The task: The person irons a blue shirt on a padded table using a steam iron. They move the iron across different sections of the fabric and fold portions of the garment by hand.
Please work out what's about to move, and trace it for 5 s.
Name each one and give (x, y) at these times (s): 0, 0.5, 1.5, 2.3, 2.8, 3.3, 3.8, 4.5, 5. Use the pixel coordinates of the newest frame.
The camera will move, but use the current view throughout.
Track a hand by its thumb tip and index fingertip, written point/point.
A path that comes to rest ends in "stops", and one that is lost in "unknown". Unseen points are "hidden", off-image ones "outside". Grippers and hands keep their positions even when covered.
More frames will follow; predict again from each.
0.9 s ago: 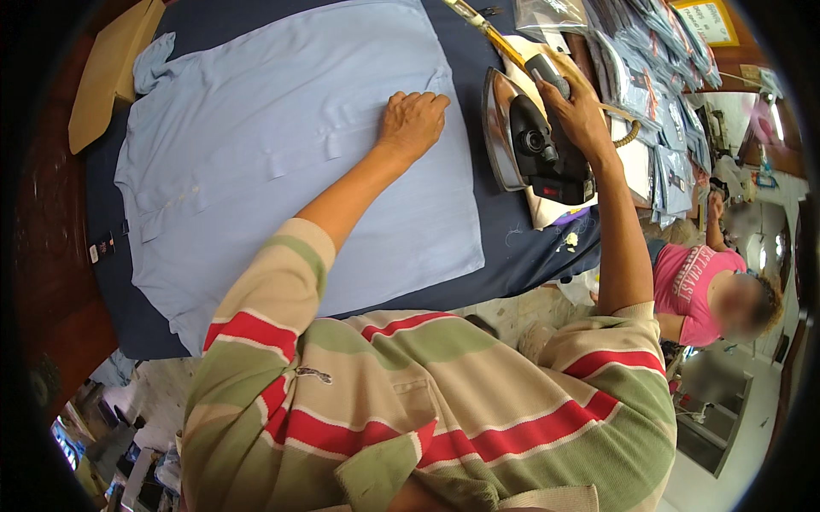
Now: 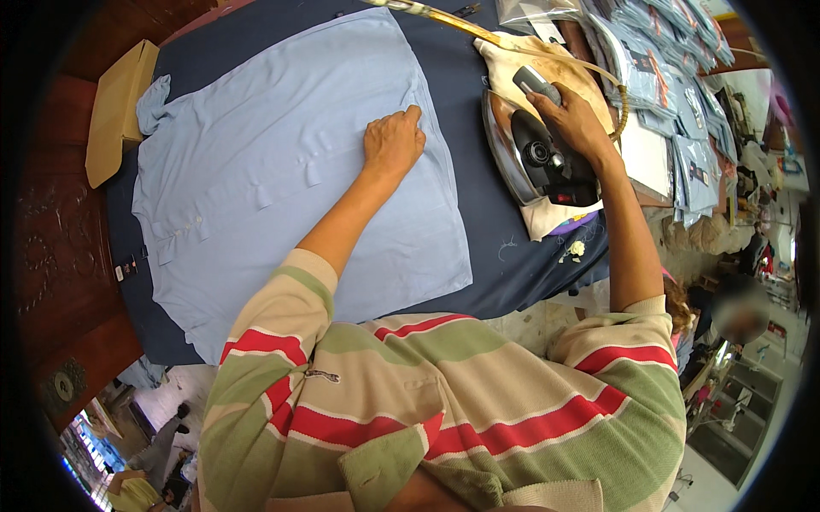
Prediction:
light blue button shirt: (297, 182) (297, 181) (300, 179) (277, 170) (295, 178) (323, 178) (293, 195) (291, 191) (307, 203)
black and silver steam iron: (538, 151) (538, 150) (536, 151) (516, 139) (456, 136) (433, 104) (458, 145) (562, 115) (567, 114)
left hand: (415, 129)/(414, 122) (419, 132)/(412, 120) (399, 114)/(406, 110) (427, 118)/(428, 84) (365, 65)/(371, 51) (375, 22)/(381, 17) (302, 146)/(281, 132) (423, 130)/(417, 112) (410, 245)/(393, 223)
right hand: (530, 95)/(542, 95) (529, 93)/(542, 96) (528, 94)/(539, 94) (513, 86)/(529, 81) (436, 86)/(459, 72) (414, 49)/(437, 44) (444, 90)/(466, 76) (558, 57)/(571, 37) (399, 67)/(403, 49)

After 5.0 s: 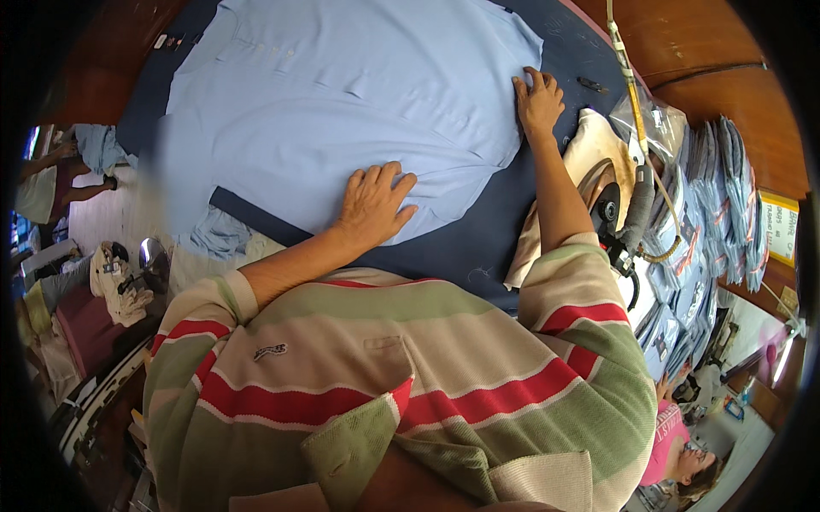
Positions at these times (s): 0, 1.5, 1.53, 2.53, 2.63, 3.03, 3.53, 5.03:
light blue button shirt: (359, 109) (317, 102) (315, 103) (264, 90) (269, 91) (263, 88) (294, 82) (322, 107)
left hand: (410, 208)/(413, 179) (179, 109)/(172, 115) (182, 105)/(176, 112) (198, 78)/(198, 72) (194, 80)/(191, 80) (190, 80)/(187, 74) (236, 39)/(237, 34) (187, 94)/(173, 80)
right hand: (515, 79)/(529, 71) outside outside (238, 55)/(232, 50) (245, 66)/(234, 57) (243, 55)/(239, 36) (334, 4)/outside (450, 171)/(469, 137)

